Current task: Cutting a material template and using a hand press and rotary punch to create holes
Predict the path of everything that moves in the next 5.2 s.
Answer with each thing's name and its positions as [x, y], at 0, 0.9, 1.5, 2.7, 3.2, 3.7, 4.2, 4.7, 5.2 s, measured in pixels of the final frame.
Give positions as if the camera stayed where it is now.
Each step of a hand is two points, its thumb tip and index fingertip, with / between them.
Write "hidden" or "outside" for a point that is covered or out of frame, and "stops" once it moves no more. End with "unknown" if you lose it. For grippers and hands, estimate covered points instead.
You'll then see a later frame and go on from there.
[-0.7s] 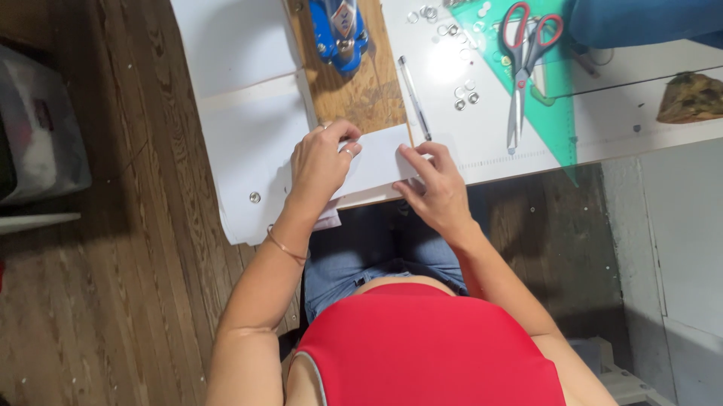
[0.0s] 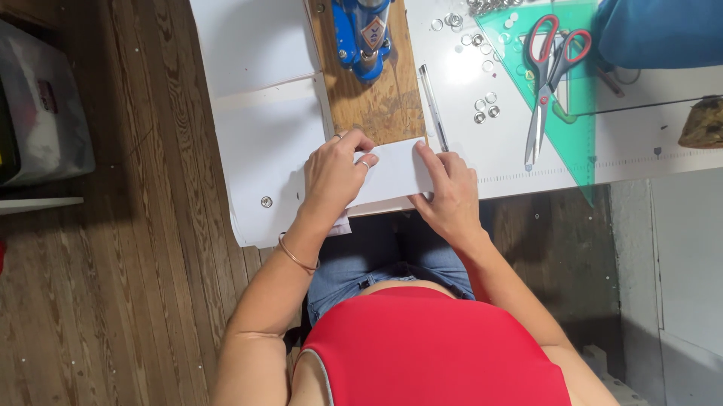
right hand: [408, 185]/[418, 143] [419, 182]/[419, 143] [419, 182]/[419, 146] [533, 144]/[555, 110] [534, 133]/[540, 115] [444, 188]/[423, 168] [412, 175]/[412, 146] [408, 179]/[413, 144] [399, 200]/[414, 145]

